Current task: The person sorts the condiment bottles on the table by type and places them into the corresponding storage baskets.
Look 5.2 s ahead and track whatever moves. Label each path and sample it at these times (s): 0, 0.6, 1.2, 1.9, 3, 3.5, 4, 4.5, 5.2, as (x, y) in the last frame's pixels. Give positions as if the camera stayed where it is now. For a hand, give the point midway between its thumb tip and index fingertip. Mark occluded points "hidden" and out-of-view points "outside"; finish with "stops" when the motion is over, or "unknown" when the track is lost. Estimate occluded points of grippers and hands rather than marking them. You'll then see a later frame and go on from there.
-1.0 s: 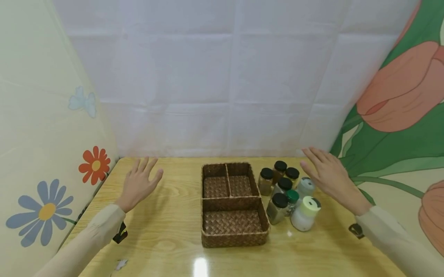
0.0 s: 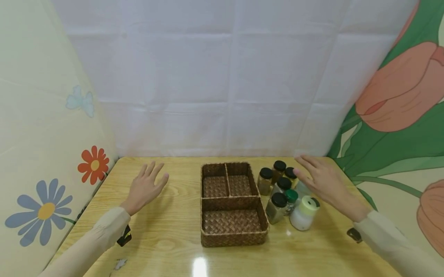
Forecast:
left hand: (174, 170) (176, 171) (180, 171) (184, 173) (191, 175) (198, 177) (202, 179) (209, 181) (212, 184)
right hand: (304, 165) (300, 172) (293, 181) (287, 191) (282, 198) (282, 202) stops

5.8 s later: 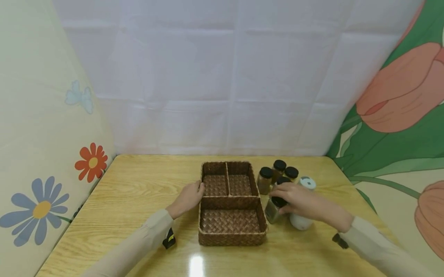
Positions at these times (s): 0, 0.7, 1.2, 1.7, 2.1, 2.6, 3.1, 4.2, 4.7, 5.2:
black-lidded jar of greenish-brown spice: (275, 209) (273, 206) (273, 206) (275, 204) (276, 201) (278, 197) (276, 191) (259, 181) (246, 176) (236, 171)
right hand: (282, 205) (280, 203) (279, 202) (283, 197) (284, 195) (285, 190) (283, 185) (265, 174) (251, 169) (240, 164)

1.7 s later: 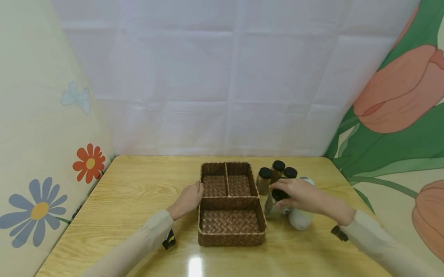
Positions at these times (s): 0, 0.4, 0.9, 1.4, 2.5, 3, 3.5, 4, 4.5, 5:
black-lidded jar of greenish-brown spice: (275, 204) (275, 201) (277, 197) (275, 191) (258, 182) (245, 176) (235, 172) (227, 167) (220, 168) (215, 170)
right hand: (282, 198) (283, 195) (284, 190) (282, 185) (264, 175) (251, 170) (240, 165) (232, 160) (223, 162) (218, 164)

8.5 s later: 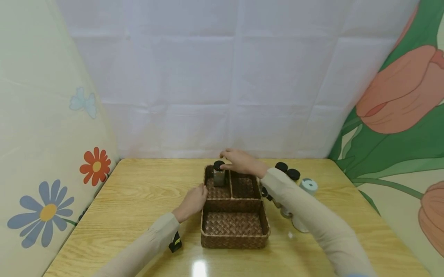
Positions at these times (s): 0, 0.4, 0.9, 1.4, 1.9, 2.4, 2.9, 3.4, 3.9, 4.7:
right hand: (229, 164) (234, 164) (242, 167) (249, 169) (258, 170) (264, 171) (270, 171) (275, 172) (277, 173) (281, 174)

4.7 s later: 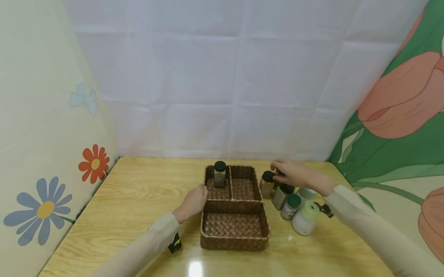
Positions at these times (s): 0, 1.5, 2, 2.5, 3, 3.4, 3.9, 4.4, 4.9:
right hand: (281, 176) (287, 182) (295, 178) (292, 189) (289, 188) (286, 186) (286, 188) (285, 192) (284, 192)

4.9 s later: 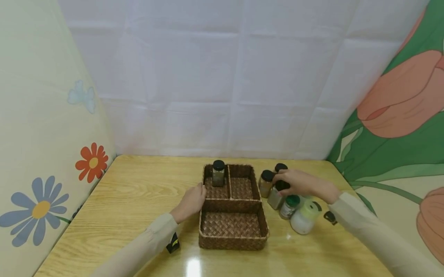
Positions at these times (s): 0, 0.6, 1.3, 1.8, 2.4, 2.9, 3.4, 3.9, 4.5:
black-lidded jar of whitish seasoning: (278, 195) (279, 195) (279, 188) (276, 183) (270, 180) (265, 177) (258, 176) (249, 173) (233, 172)
right hand: (283, 191) (284, 191) (284, 181) (279, 177) (274, 174) (267, 171) (260, 170) (251, 167) (236, 166)

